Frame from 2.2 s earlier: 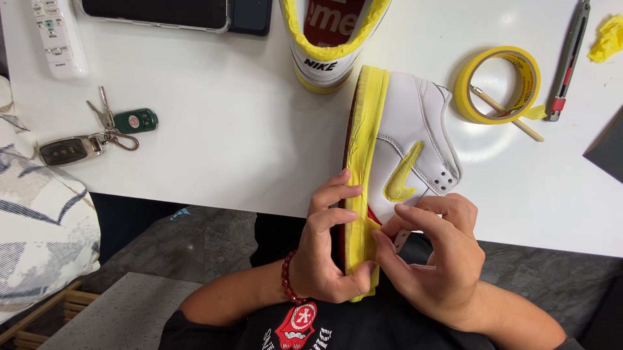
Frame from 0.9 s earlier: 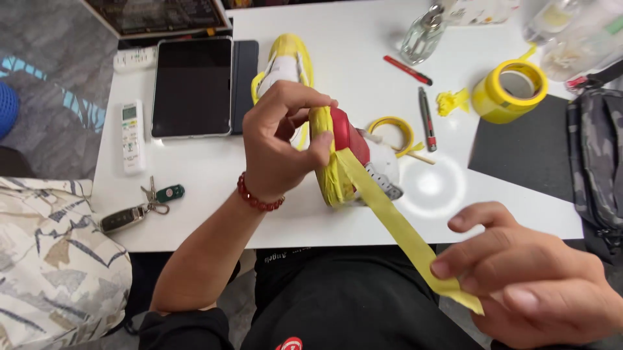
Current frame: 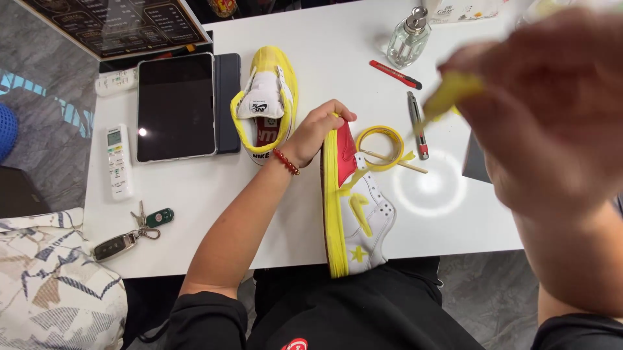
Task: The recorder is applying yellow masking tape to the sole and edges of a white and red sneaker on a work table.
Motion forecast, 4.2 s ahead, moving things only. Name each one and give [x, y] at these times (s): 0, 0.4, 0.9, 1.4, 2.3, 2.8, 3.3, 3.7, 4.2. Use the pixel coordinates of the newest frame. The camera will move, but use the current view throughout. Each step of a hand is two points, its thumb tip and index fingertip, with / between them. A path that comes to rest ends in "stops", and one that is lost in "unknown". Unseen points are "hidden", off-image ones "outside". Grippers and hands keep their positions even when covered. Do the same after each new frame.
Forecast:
white sneaker with red toe: [354, 202] [364, 218] [364, 218] [364, 218] [364, 218] [351, 213] [347, 234] [344, 224] [306, 246]
strip of yellow masking tape: [414, 131] [364, 71] [357, 38] [387, 69] [379, 138] [341, 168] [335, 155] [331, 156] [356, 160]
left hand: [339, 119]/[350, 117] [333, 138]/[360, 146] [343, 136]/[334, 134] [332, 181]/[331, 168] [351, 235]/[335, 216] [331, 242]/[325, 242] [308, 228]/[298, 220] [324, 225]/[318, 218] [297, 221]/[288, 206]
right hand: [517, 108]/[549, 63] outside outside outside [403, 80]/[401, 56] [347, 119]/[343, 102] [371, 115]/[378, 90] [374, 124]/[377, 110] [405, 144]/[435, 126]

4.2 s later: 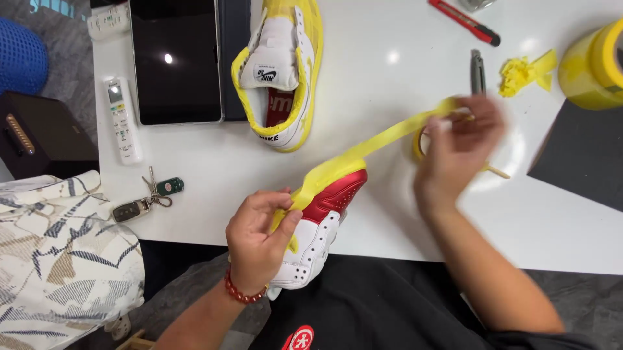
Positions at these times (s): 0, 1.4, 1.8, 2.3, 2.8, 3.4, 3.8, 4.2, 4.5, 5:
white sneaker with red toe: [311, 228] [320, 238] [325, 241] [329, 241] [332, 243] [334, 244] [333, 244] [334, 244] [338, 236] [336, 238]
strip of yellow masking tape: [370, 146] [303, 228] [297, 227] [296, 226] [299, 226] stops
left hand: [299, 216]/[289, 201] [282, 235]/[265, 210] [274, 241]/[259, 228] [278, 242]/[272, 234] [278, 242]/[272, 233] [278, 242]/[273, 231] [278, 242]/[273, 231] [277, 243]/[270, 232] [278, 242]/[266, 223] [279, 237]/[266, 235]
right hand: [432, 123]/[474, 103] [328, 229]/[327, 221] [325, 228]/[327, 223] [319, 224]/[328, 221] [324, 223]/[326, 220] [332, 223]/[336, 219] [330, 222]/[332, 217] [331, 223]/[335, 219] [337, 228]/[336, 223] [328, 224]/[331, 219]

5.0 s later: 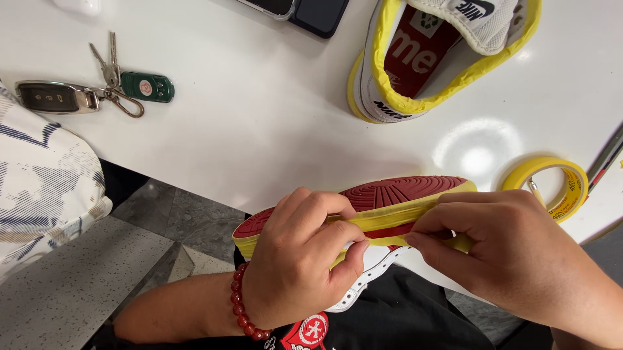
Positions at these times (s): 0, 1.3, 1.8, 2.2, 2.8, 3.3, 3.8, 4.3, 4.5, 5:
white sneaker with red toe: [365, 224] [365, 224] [379, 231] [374, 215] [342, 213] [325, 185] [354, 209] [356, 200] stops
strip of yellow masking tape: [387, 241] [387, 240] [397, 233] [396, 229] [388, 217] [394, 213] [416, 251] [412, 243] stops
left hand: [361, 244]/[351, 241] [361, 248]/[344, 237] [372, 248]/[370, 235] [367, 244]/[362, 234] [325, 262]/[323, 263] [304, 248]/[313, 246] [352, 244]/[362, 244] [346, 243]/[361, 227] [352, 227]/[354, 221] [353, 229]/[358, 222]
right hand: [417, 244]/[419, 236] [418, 248]/[431, 240] [416, 232]/[421, 227] [414, 211]/[423, 205] [415, 204]/[409, 142] [430, 200]/[432, 166] [446, 257]/[452, 255] [441, 254]/[440, 251] [443, 256]/[438, 252] [445, 267]/[440, 254]

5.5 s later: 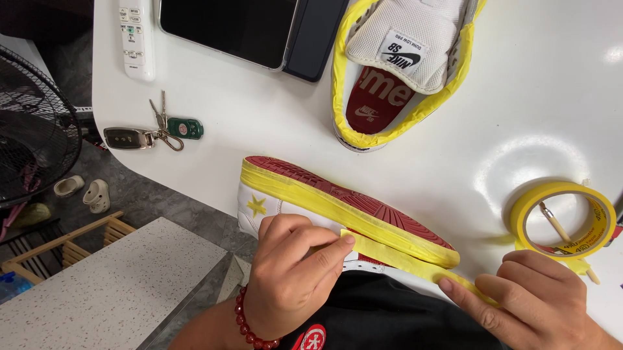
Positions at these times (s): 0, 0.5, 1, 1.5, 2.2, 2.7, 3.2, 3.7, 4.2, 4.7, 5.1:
strip of yellow masking tape: [404, 262] [404, 262] [403, 262] [402, 262] [403, 263] [401, 260] [402, 261] [407, 259] [413, 276] [411, 263] [416, 273]
right hand: [466, 292]/[443, 281] [463, 294]/[447, 281] [449, 297]/[450, 287] [450, 298]/[467, 294] [449, 294]/[470, 294] [464, 288]/[446, 280] [463, 290]/[443, 277] [446, 273]/[467, 282] [456, 309]/[465, 309] [466, 287]/[462, 289] [464, 310]/[478, 310]

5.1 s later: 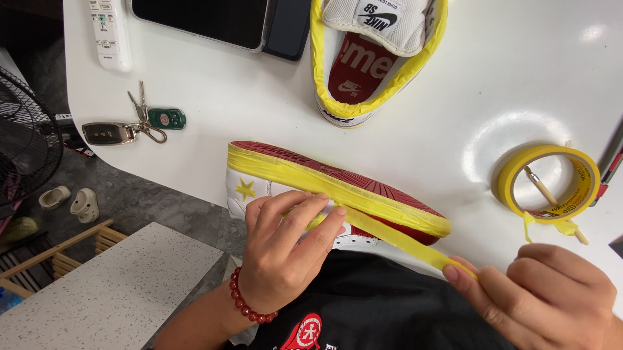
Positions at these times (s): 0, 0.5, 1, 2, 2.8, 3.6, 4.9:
white sneaker with red toe: [331, 197] [333, 199] [340, 197] [355, 194] [366, 221] [360, 226] [382, 278]
strip of yellow masking tape: [407, 244] [400, 233] [401, 232] [413, 216] [426, 221] [419, 221] [451, 280]
left hand: [342, 230]/[341, 212] [342, 231]/[342, 211] [339, 228]/[359, 213] [349, 217]/[355, 196] [378, 197]/[413, 172] [345, 224]/[406, 180] [424, 260]/[455, 238]
right hand: [457, 276]/[470, 274] [455, 250]/[462, 254] [443, 240]/[470, 256] [458, 234]/[460, 227] [454, 231]/[460, 220] [462, 220]/[465, 212] [480, 299]/[492, 281]

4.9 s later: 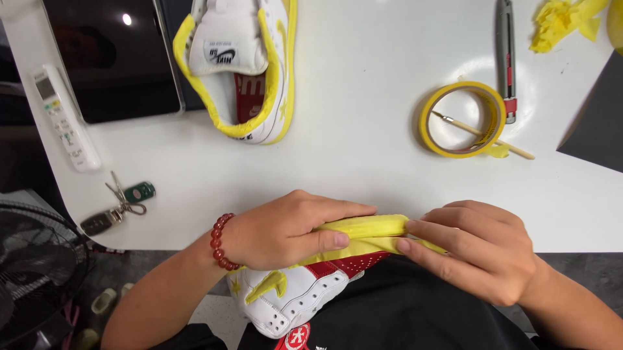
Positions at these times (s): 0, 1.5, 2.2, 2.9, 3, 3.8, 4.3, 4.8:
white sneaker with red toe: [316, 267] [316, 286] [313, 274] [367, 301] [368, 304] [347, 340] [337, 345] [334, 337]
strip of yellow masking tape: [375, 246] [372, 272] [367, 256] [427, 309] [419, 304] [383, 325] [365, 316] [367, 333]
left hand: [344, 238]/[374, 207] [335, 271]/[365, 234] [335, 257]/[353, 219] [333, 303]/[353, 242] [320, 308]/[339, 243] outside/[367, 277] [298, 348]/[345, 291] outside/[350, 277]
right hand: [406, 253]/[400, 233] [405, 268]/[403, 261] [407, 256]/[397, 238] [481, 326]/[473, 300] [470, 312]/[466, 293] [415, 307]/[417, 287] [394, 300]/[394, 276] [405, 323]/[409, 291]

